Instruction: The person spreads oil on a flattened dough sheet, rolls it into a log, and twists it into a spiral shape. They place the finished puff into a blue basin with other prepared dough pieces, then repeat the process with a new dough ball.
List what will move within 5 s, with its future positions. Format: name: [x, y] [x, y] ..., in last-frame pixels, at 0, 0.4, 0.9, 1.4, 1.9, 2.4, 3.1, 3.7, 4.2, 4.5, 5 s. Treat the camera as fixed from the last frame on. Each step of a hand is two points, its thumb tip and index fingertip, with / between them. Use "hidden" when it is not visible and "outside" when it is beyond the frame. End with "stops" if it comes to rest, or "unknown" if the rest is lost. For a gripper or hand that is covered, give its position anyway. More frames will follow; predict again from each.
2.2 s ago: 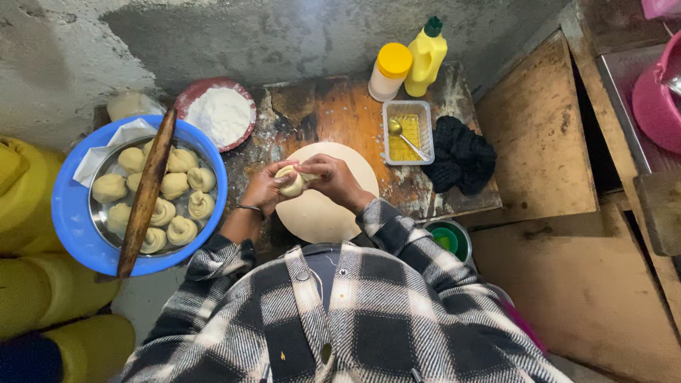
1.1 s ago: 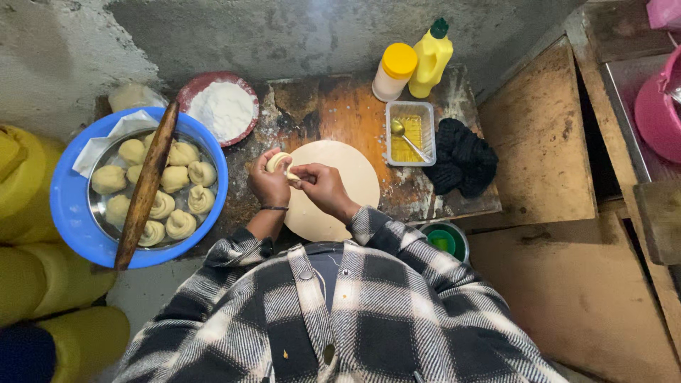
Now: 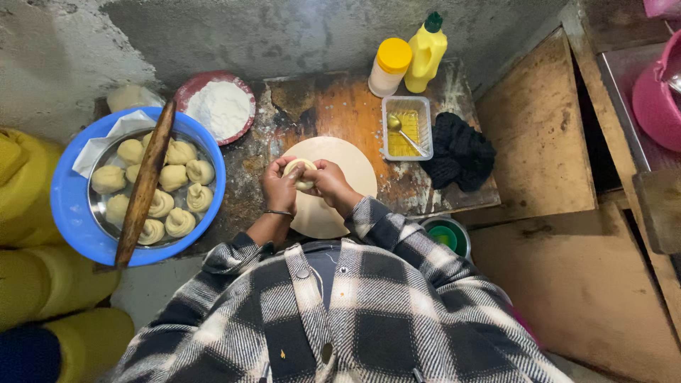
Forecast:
spiral dough coil: [300, 172] [298, 175] [291, 184] [244, 194] [202, 197] [153, 197] [162, 211] stops
plain dough piece: [173, 178] [173, 178] [173, 178] [173, 178] [173, 178] [173, 178] [156, 169] [178, 160] [202, 151] [254, 164] [326, 183]
wooden rolling pin: [147, 182] [147, 182] [147, 182] [147, 182] [127, 185] [107, 182] [98, 186] [119, 184] [99, 170] [204, 141] [325, 160]
left hand: [300, 165]/[294, 160] [298, 168]/[293, 163] [288, 178]/[280, 178] [237, 185]/[233, 185] [112, 231]/[76, 229] [90, 231]/[67, 238] [78, 237]/[50, 240] [98, 231]/[72, 231] [79, 223]/[48, 227] [165, 186]/[138, 174] [290, 182]/[281, 165]
right hand: [302, 173]/[306, 169] [304, 171]/[302, 171] [294, 184]/[298, 175] [248, 193]/[248, 187] [197, 194]/[202, 192] [147, 193]/[157, 181] [135, 172]/[123, 163] [132, 190]/[119, 185] [184, 145]/[177, 136] [315, 150]/[324, 168] [354, 173]/[367, 158]

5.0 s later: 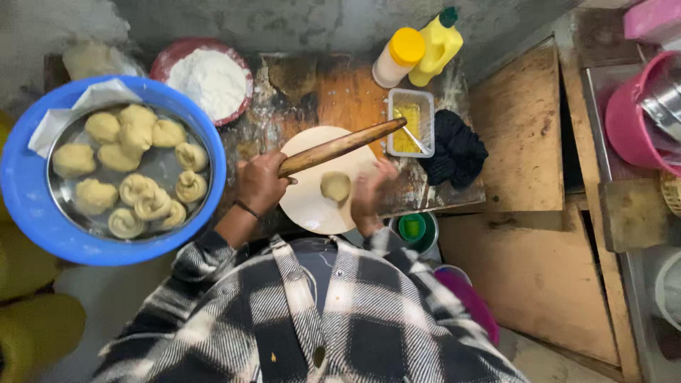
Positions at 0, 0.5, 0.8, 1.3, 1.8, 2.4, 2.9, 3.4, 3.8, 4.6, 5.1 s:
wooden rolling pin: [325, 152] [330, 192] [331, 181] [333, 160] [332, 156] [333, 140] [328, 193] [334, 166] [337, 188] [357, 196] [381, 173]
left hand: [296, 179]/[287, 161] [323, 199]/[304, 152] [321, 170]/[291, 128] [325, 130]/[292, 92] [319, 110]/[286, 76] [319, 92]/[287, 60] [301, 193]/[286, 163] [311, 150]/[286, 109] [320, 167]/[297, 136] [280, 164]/[275, 145] [338, 155]/[335, 146]
right hand: [360, 172]/[374, 157] [363, 181]/[382, 161] [359, 164]/[386, 141] [362, 142]/[392, 121] [367, 125]/[403, 108] [372, 104]/[405, 88] [355, 202]/[380, 178] [367, 149]/[402, 131] [362, 192]/[394, 172] [398, 225]/[402, 216] [397, 219]/[411, 214]

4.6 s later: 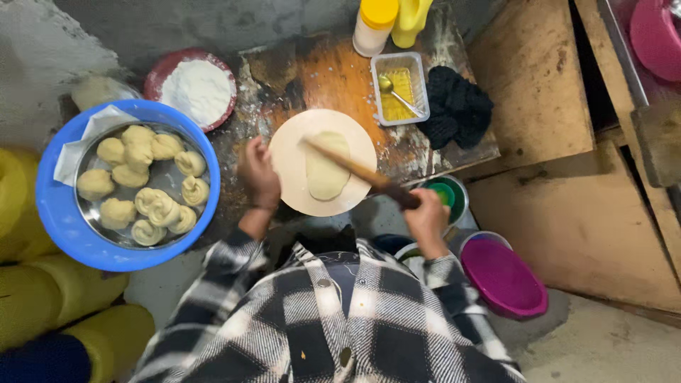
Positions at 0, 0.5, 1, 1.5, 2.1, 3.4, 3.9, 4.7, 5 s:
plain dough piece: [327, 166] [324, 165] [324, 170] [321, 134] stops
wooden rolling pin: [362, 172] [382, 146] [353, 164] [340, 148] [337, 146] [333, 187] [326, 166] [330, 141] [331, 178]
left hand: [276, 154]/[267, 134] [333, 134]/[329, 125] [332, 215]/[330, 197] [317, 127]/[284, 93] [316, 118]/[271, 86] [303, 203]/[289, 170] [302, 145]/[269, 102] [302, 94]/[267, 56] [302, 192]/[281, 157]
right hand: [407, 198]/[410, 188] [403, 194]/[419, 186] [393, 201]/[401, 188] [372, 113]/[409, 86] [366, 113]/[403, 86] [352, 210]/[382, 172] [346, 163]/[377, 130] [375, 98]/[410, 75] [360, 185]/[386, 149]

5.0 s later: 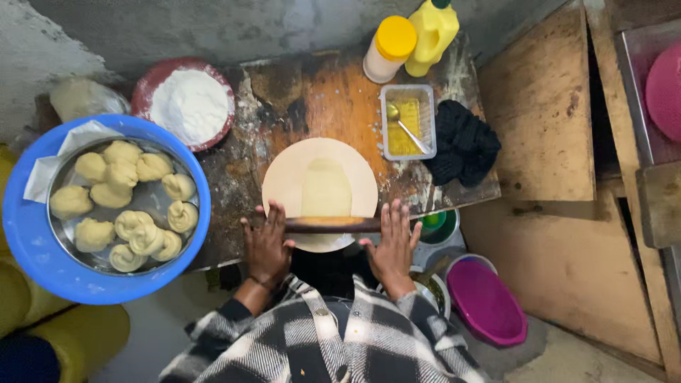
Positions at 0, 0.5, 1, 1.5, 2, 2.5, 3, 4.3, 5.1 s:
plain dough piece: [326, 197] [326, 197] [326, 197] [326, 197] [326, 197] [326, 197] [326, 197] [326, 197] [336, 214]
wooden rolling pin: [330, 224] [332, 184] [338, 198] [333, 234] [329, 207] [331, 189] [334, 221] [334, 199] [403, 209]
left hand: [299, 239]/[280, 199] [311, 159]/[278, 117] [317, 183]/[281, 139] [304, 257]/[287, 219] [303, 204]/[287, 173] [308, 147]/[269, 113] [311, 229]/[290, 188] [321, 189]/[296, 149] [333, 169]/[328, 156]
right hand: [359, 234]/[387, 198] [363, 164]/[400, 139] [372, 179]/[399, 156] [362, 263]/[385, 227] [355, 225]/[378, 202] [369, 156]/[403, 138] [361, 229]/[388, 199] [362, 200]/[385, 174] [421, 262]/[435, 252]

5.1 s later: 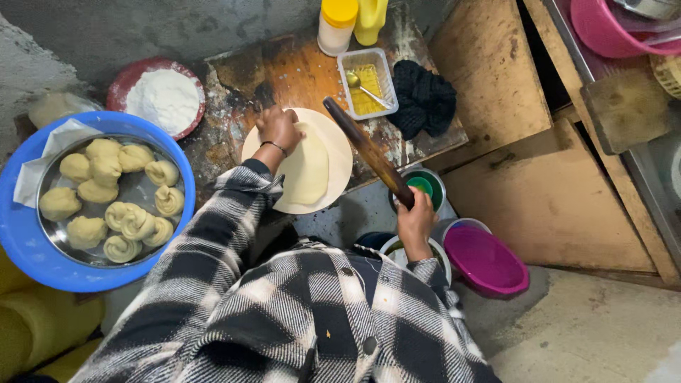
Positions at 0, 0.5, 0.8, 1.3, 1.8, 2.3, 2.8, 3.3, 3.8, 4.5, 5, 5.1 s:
plain dough piece: [305, 165] [298, 132] [302, 173] stops
wooden rolling pin: [371, 154] [376, 155] [339, 160] [305, 152] [310, 185] [304, 132] [308, 145] [304, 151] [304, 132] [320, 206] [304, 171] [301, 162]
round beige rolling board: [298, 161] [298, 161] [298, 161] [298, 161] [298, 161] [298, 161] [298, 161] [298, 161] [298, 161] [298, 161] [305, 182] [302, 175]
left hand: [302, 136]/[294, 124] [296, 126]/[300, 120] [313, 208]/[322, 201] [283, 131]/[249, 98] [288, 205]/[263, 173] [280, 107]/[247, 76] [287, 133]/[249, 103] [283, 158]/[255, 125] [281, 107]/[242, 80] [291, 214]/[281, 180] [260, 174]/[252, 168] [263, 171]/[250, 166]
right hand: [399, 202]/[409, 188] [400, 206]/[411, 193] [380, 200]/[386, 182] [332, 117]/[356, 87] [338, 204]/[358, 167] [332, 101]/[360, 74] [335, 126]/[365, 98] [333, 160]/[353, 126] [328, 97]/[357, 69] [365, 196]/[362, 175] [346, 186]/[352, 161] [345, 178]/[350, 155]

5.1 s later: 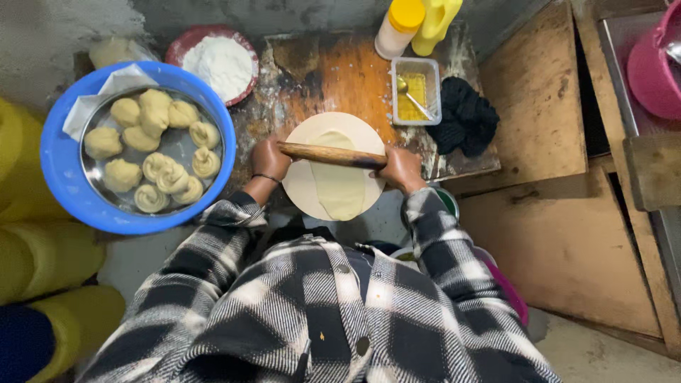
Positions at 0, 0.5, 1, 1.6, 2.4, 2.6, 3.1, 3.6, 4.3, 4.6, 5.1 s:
wooden rolling pin: [333, 155] [330, 123] [331, 104] [324, 99] [319, 172] [326, 182] [203, 122] [163, 145] [140, 145] stops
metal spoon: [413, 100] [413, 100] [413, 100] [413, 100] [413, 100] [413, 100] [400, 98] [409, 105] [382, 93] [348, 110] [340, 134]
round beige rolling board: [333, 166] [328, 136] [315, 140] stops
left hand: [295, 156]/[284, 148] [287, 124]/[280, 106] [306, 91]/[283, 61] [290, 78]/[260, 53] [297, 187]/[277, 153] [300, 198]/[291, 167] [200, 159]/[174, 144] [169, 184]/[148, 182] [169, 165]/[119, 154] [163, 155]/[126, 160] [168, 145]/[130, 142]
right hand: [371, 179]/[380, 158] [361, 142]/[372, 112] [357, 88]/[388, 61] [329, 69]/[356, 35] [355, 192]/[360, 159] [368, 194]/[365, 175] [418, 103]/[423, 102] [420, 117]/[421, 119] [401, 106]/[402, 110] [369, 117]/[371, 119] [359, 139]/[359, 142]

